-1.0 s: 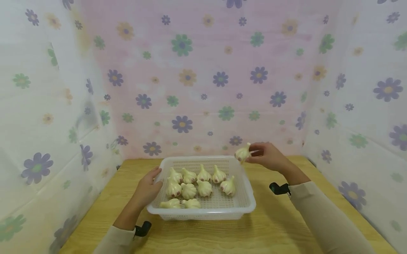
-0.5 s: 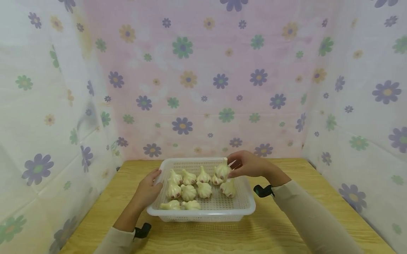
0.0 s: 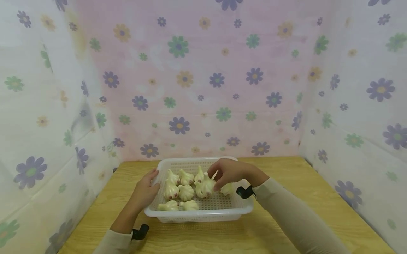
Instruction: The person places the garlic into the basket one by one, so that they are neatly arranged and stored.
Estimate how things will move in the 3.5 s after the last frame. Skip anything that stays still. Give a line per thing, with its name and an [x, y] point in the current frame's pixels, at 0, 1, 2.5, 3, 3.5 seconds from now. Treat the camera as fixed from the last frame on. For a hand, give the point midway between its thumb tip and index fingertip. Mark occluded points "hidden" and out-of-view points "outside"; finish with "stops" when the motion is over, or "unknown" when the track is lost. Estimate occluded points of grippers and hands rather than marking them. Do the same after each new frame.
white garlic bulb: [209, 186] [206, 202] stops
right hand: [216, 186] [211, 201] [235, 175] [235, 178] unknown

